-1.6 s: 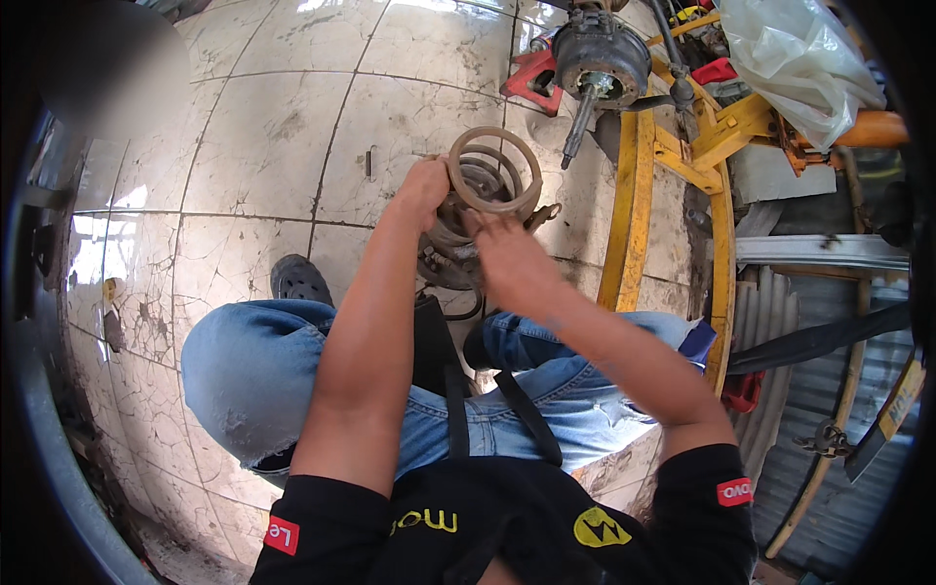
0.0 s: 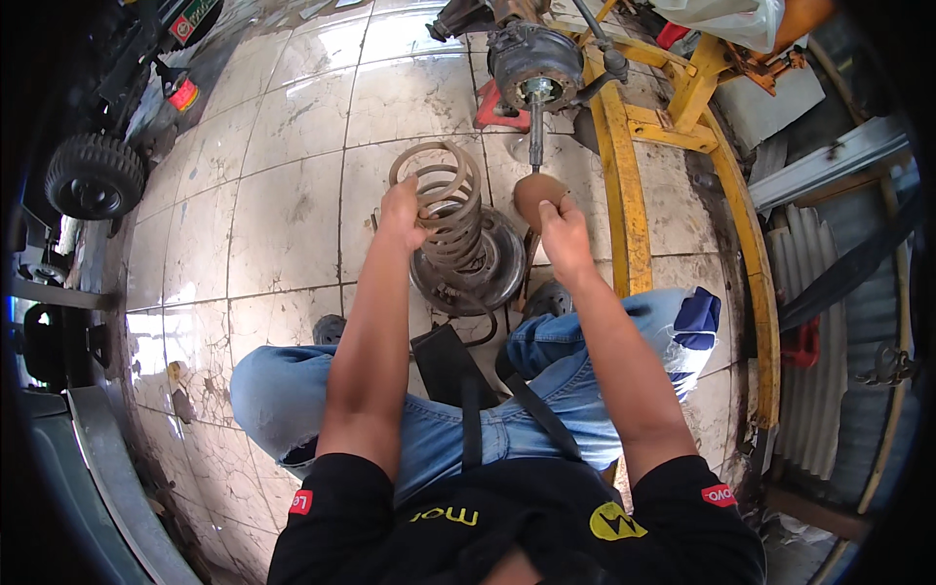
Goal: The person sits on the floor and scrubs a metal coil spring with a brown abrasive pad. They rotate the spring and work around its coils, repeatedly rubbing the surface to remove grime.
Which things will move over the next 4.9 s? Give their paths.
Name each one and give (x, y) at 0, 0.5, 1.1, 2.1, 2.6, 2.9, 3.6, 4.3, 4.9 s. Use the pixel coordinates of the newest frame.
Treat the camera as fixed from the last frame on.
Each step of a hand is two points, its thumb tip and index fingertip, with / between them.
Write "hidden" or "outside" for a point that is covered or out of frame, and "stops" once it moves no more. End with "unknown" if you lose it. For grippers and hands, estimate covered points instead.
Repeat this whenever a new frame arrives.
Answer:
brown abrasive pad: (538, 197) (480, 202) (462, 219) (492, 195) (497, 216) (496, 219) (473, 211) (459, 222) (464, 221)
left hand: (416, 172)/(424, 178) (403, 172)/(399, 186) (402, 171)/(410, 176) stops
right hand: (542, 203)/(539, 197) (513, 175)/(483, 181) (509, 189)/(468, 193) (526, 184)/(484, 187) (524, 195)/(492, 198) (517, 195)/(493, 198) (518, 177)/(475, 181) (502, 188)/(465, 197) (498, 192)/(474, 195)

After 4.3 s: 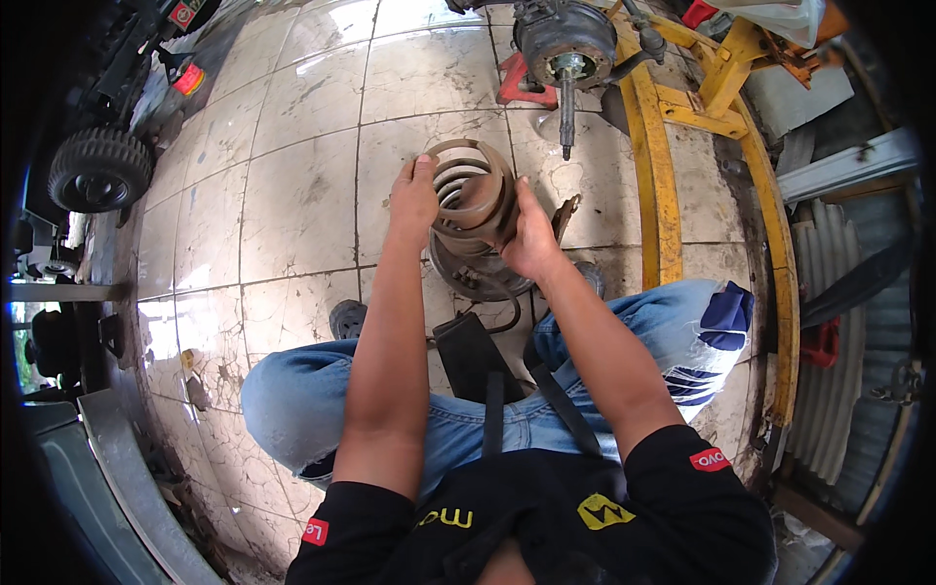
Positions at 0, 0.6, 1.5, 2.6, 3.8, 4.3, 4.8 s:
brown abrasive pad: (487, 205) (492, 203) (525, 179) (524, 185) (489, 216) (498, 213) (505, 192)
right hand: (533, 169)/(493, 178) (529, 173)/(502, 175) (556, 164)/(509, 162) (573, 165)/(526, 166) (542, 189)/(497, 193) (544, 196)/(504, 195) (547, 170)/(511, 166)

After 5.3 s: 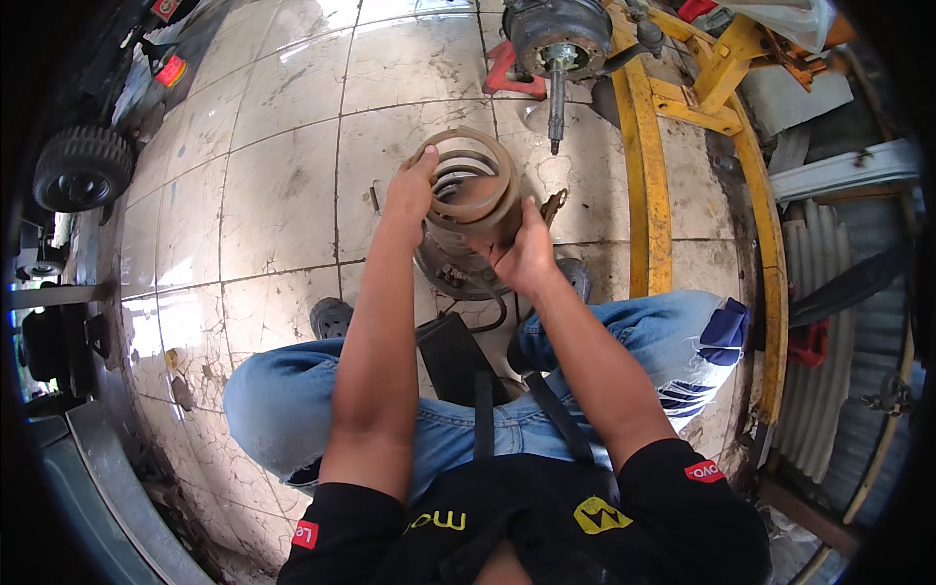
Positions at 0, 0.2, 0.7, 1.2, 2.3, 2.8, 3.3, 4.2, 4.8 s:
brown abrasive pad: (486, 209) (498, 192) (494, 214) (526, 170) (504, 200) (517, 174) (503, 187) (490, 199) (499, 191)
left hand: (429, 142)/(428, 154) (427, 142)/(426, 157) (418, 137)/(420, 151) (428, 138)/(429, 149) (447, 138)/(422, 147) (439, 153)/(412, 174) (453, 133)/(430, 133) (436, 151)/(414, 155) (453, 135)/(439, 135)
right hand: (535, 189)/(495, 183) (539, 186)/(504, 178) (524, 189)/(500, 192) (489, 216)/(501, 175) (498, 225)/(484, 207) (512, 208)/(488, 196) (501, 219)/(472, 204) (534, 170)/(487, 171) (546, 179)/(506, 171)

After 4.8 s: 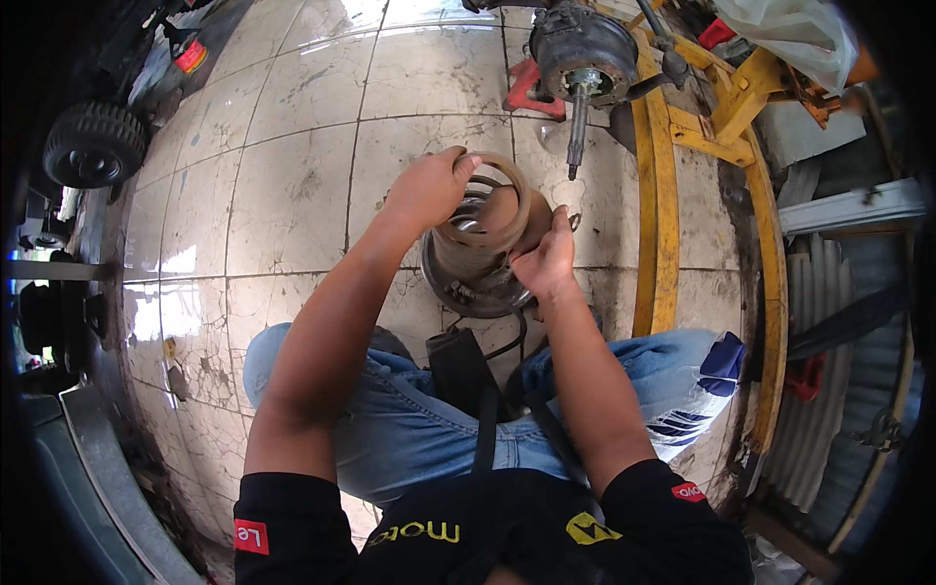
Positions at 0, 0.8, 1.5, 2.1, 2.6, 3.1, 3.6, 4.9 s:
brown abrasive pad: (513, 215) (556, 185) (530, 190) (496, 223) (508, 216) (532, 185) (563, 181) (489, 229)
left hand: (474, 158)/(459, 155) (450, 152)/(436, 160) (460, 157)/(445, 165) (455, 156)/(442, 164) (459, 155)/(444, 165) (462, 159)/(446, 161) (461, 159)/(445, 160) (455, 157)/(439, 162)
right hand: (561, 207)/(521, 195) (575, 183)/(568, 187) (520, 241)/(491, 208) (510, 255)/(479, 228) (515, 250)/(483, 217) (525, 233)/(495, 197) (555, 193)/(554, 167) (538, 208)/(502, 201)

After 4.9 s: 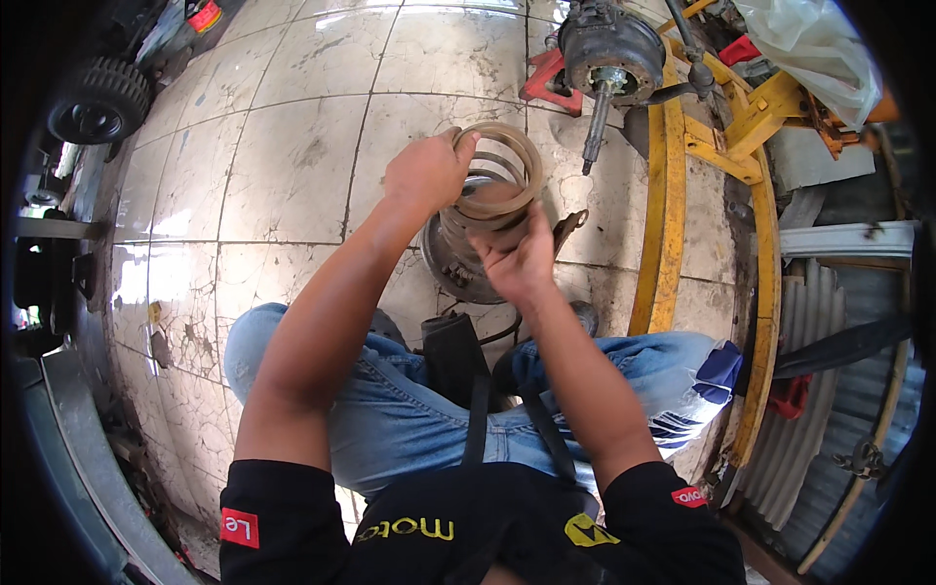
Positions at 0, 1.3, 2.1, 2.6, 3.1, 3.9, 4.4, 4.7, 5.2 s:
rusty metal coil spring: (490, 187) (493, 194) (490, 188) (496, 189) (508, 195) (503, 193) (512, 198) (516, 199) (508, 195)
brown abrasive pad: (500, 212) (520, 205) (580, 187) (549, 189) (544, 212) (539, 216) (542, 226) (534, 243) (501, 239)
left hand: (476, 134)/(456, 139) (484, 142)/(461, 139) (476, 135)/(457, 133) (488, 135)/(468, 136) (501, 142)/(477, 140) (498, 141)/(475, 146) (506, 149)/(484, 143) (511, 152)/(488, 144) (501, 146)/(475, 152)
right hand: (553, 196)/(516, 186) (569, 193)/(514, 182) (618, 181)/(587, 178) (550, 225)/(540, 177) (564, 217)/(529, 193) (550, 225)/(538, 212) (541, 233)/(528, 219) (540, 248)/(533, 228) (516, 256)/(501, 216)

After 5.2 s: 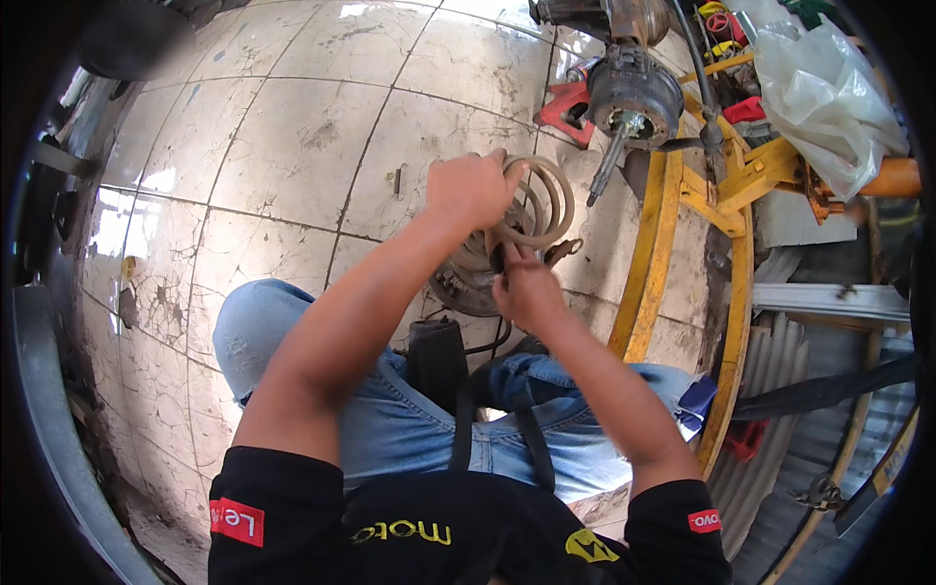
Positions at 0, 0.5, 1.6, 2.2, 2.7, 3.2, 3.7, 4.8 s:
rusty metal coil spring: (519, 214) (513, 215) (499, 203) (504, 208) (515, 216) (513, 216) (516, 216) (506, 203)
brown abrasive pad: (502, 254) (528, 252) (505, 246) (554, 230) (540, 215) (529, 220) (583, 202) (585, 229)
left hand: (524, 166)/(495, 166) (519, 164)/(494, 161) (502, 151)/(480, 145) (502, 158)/(478, 149) (513, 166)/(487, 156) (510, 166)/(485, 158) (512, 167)/(487, 159) (511, 146)/(491, 154)
right hand: (513, 273)/(506, 232) (523, 269)/(517, 234) (510, 271)/(496, 238) (569, 212)/(556, 207) (586, 206)/(555, 197) (579, 213)/(551, 205) (618, 202)/(592, 192) (576, 235)/(585, 216)

